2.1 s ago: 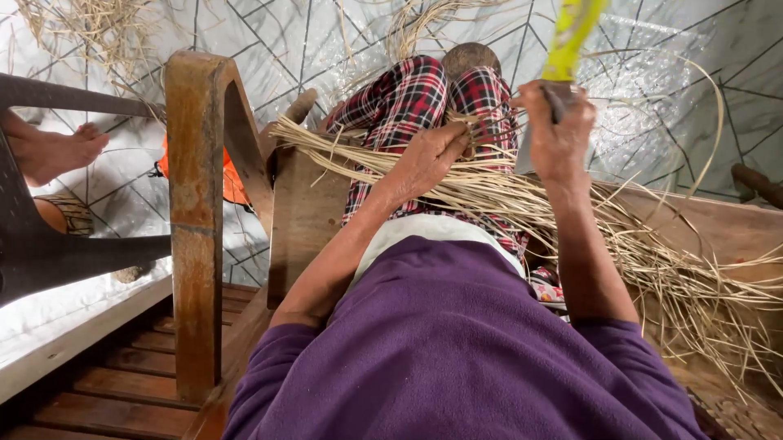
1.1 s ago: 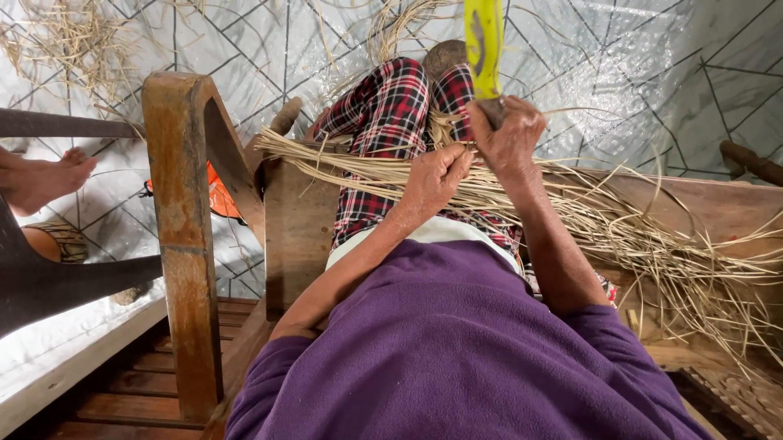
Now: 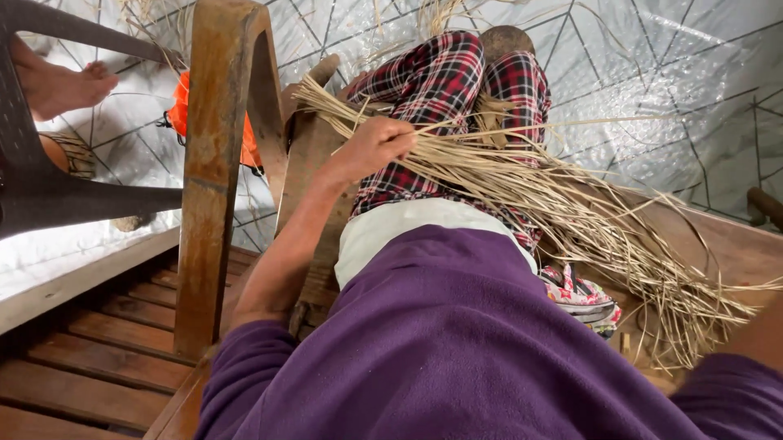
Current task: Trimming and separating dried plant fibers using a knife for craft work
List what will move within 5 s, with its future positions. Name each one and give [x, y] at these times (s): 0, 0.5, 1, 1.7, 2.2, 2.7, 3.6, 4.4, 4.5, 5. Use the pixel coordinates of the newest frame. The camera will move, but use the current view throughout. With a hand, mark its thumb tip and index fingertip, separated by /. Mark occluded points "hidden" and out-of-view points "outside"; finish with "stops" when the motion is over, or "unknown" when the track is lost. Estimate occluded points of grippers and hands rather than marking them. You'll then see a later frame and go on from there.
knife with yellow-green handle: hidden [489, 91] [475, 109] [665, 40] [768, 59] [617, 77] [539, 93] [700, 58] [745, 66] outside
single long dried fiber strip: [538, 125] [466, 126] [465, 128] [533, 143] [548, 130] [536, 133] [517, 151] [515, 169] [522, 168] [462, 110]
left hand: [415, 137]/[408, 158] [461, 143]/[457, 151] [464, 142]/[454, 155] [444, 200]/[427, 218] [339, 189]/[332, 204] [436, 130]/[439, 113] [507, 162]/[486, 186] [376, 234]/[352, 261] [342, 230]/[318, 255] [402, 164]/[402, 187]
right hand: [762, 77]/[722, 93] [472, 103]/[464, 130] [460, 111]/[479, 130] [640, 48]/[675, 49] [747, 69]/[754, 98] [601, 86]/[612, 122] [517, 101]/[530, 130] [677, 67]/[690, 93] [725, 76]/[727, 102] outside

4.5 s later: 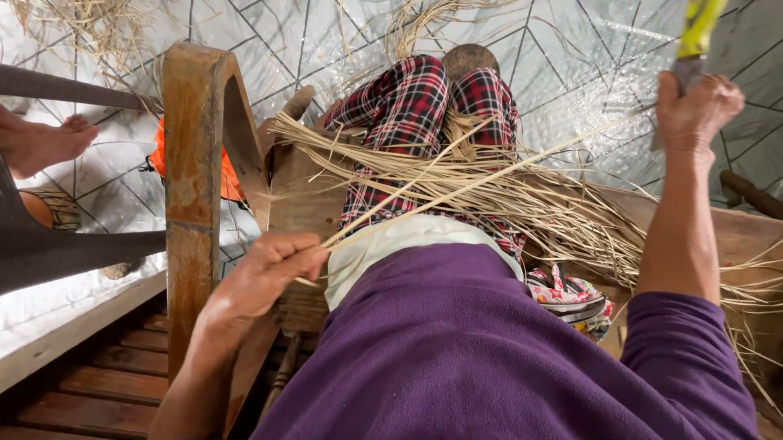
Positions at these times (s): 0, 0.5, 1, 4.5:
knife with yellow-green handle: [691, 59] [731, 84] [449, 142] [717, 154]
single long dried fiber strip: [495, 175] [428, 128] [438, 169] [429, 98]
left hand: [326, 254]/[305, 281] [378, 184]/[381, 206] [445, 190]/[429, 195] [364, 103]/[385, 88]
right hand: [675, 70]/[681, 93] [724, 62]/[739, 52] [432, 163]/[436, 164] [760, 111]/[725, 118]

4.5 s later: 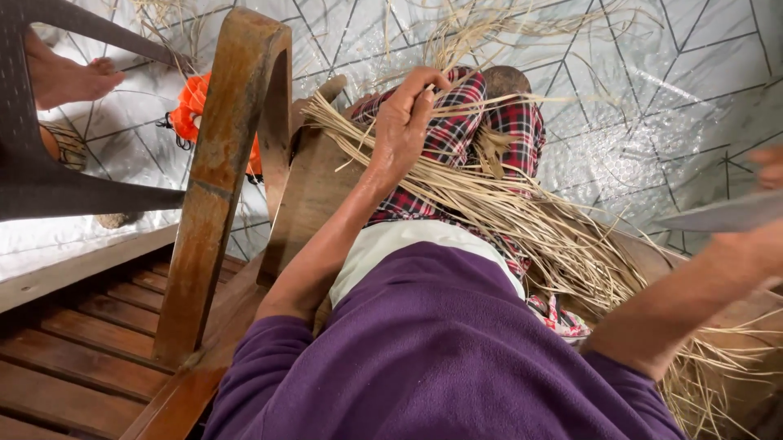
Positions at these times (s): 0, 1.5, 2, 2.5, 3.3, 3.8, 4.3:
knife with yellow-green handle: [752, 210] [599, 93] hidden hidden [553, 85] [514, 89] [516, 99]
single long dried fiber strip: [495, 101] [524, 130] [566, 120] [554, 105] [512, 134] [490, 128] [496, 131]
left hand: [432, 94]/[452, 84] [474, 136]/[468, 142] [424, 120]/[426, 120] [467, 120]/[449, 132] [500, 143]/[498, 142] [495, 142]/[486, 139] [502, 146]/[493, 153]
right hand: outside/[767, 178] [566, 104]/[574, 123] unknown

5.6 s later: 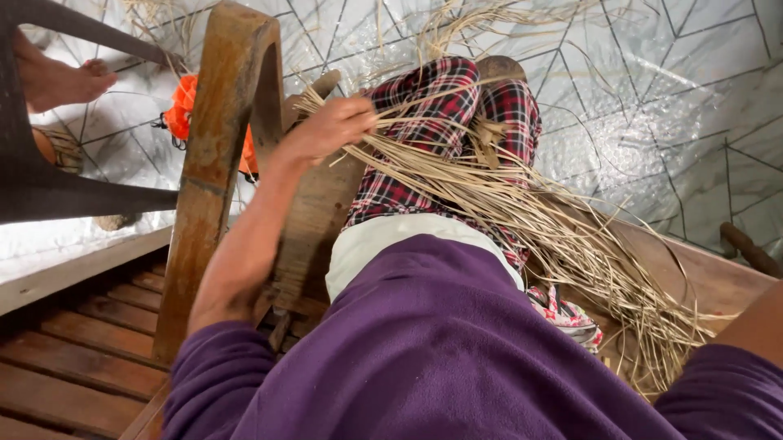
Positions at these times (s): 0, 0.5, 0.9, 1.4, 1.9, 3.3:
knife with yellow-green handle: hidden [554, 81] [562, 72] [511, 85] [513, 91] [738, 147]
single long dried fiber strip: [434, 100] [468, 117] [487, 120] [485, 118] [489, 123] [447, 129]
left hand: [373, 118]/[370, 128] [450, 114]/[448, 135] [436, 130]/[451, 124] [482, 140]/[485, 124] [494, 135]/[491, 143] [433, 129]/[421, 141]

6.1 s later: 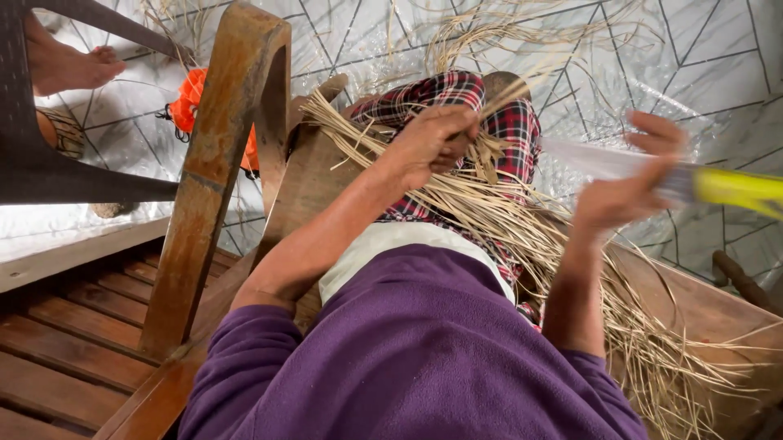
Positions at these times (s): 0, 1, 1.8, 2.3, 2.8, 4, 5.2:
knife with yellow-green handle: [688, 183] [558, 153] [673, 189] [745, 212] [503, 120] [672, 98] [513, 186]
single long dried fiber strip: [508, 98] [495, 145] [527, 202] [562, 114] [473, 135] [497, 165] [488, 199]
left hand: [470, 115]/[474, 134] [487, 154]/[486, 168] [406, 212]/[387, 227] [436, 130]/[424, 146] [465, 146]/[468, 132] [365, 208]/[330, 221] [493, 214]/[484, 220]
right hand: [688, 171]/[640, 147] [500, 132]/[533, 152] unknown

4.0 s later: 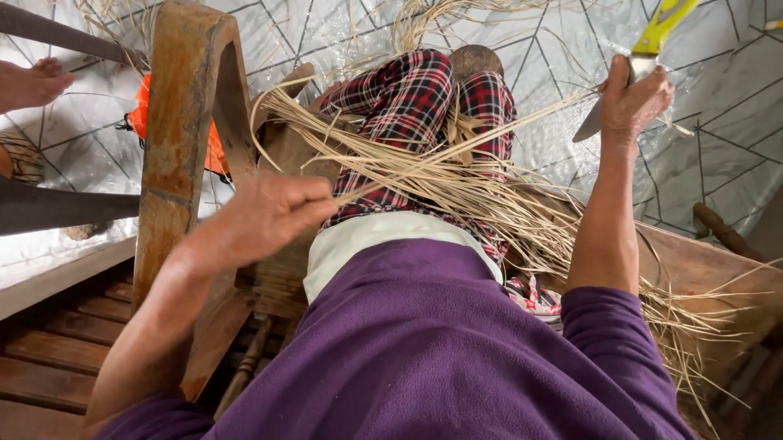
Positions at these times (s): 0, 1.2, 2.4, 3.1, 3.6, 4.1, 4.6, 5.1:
knife with yellow-green handle: [644, 54] [487, 165] [689, 261] [503, 226] [555, 181] [627, 145] [741, 203] hidden
single long dried fiber strip: [471, 143] [464, 180] [561, 221] [468, 227] [490, 259] [453, 240] [412, 282] [446, 268]
left hand: [334, 206]/[299, 224] [471, 196]/[462, 203] [403, 224]/[386, 245] [465, 237]/[449, 240] [472, 276]/[438, 289] [394, 307]/[367, 324] [315, 265]/[291, 289] [413, 255]/[397, 270]
right hand: [621, 55]/[633, 69] [466, 171]/[475, 171] [728, 204]/[709, 229] [479, 218]/[470, 237] [532, 175]/[526, 185] [613, 140]/[621, 162] [723, 199]/[714, 215] unknown

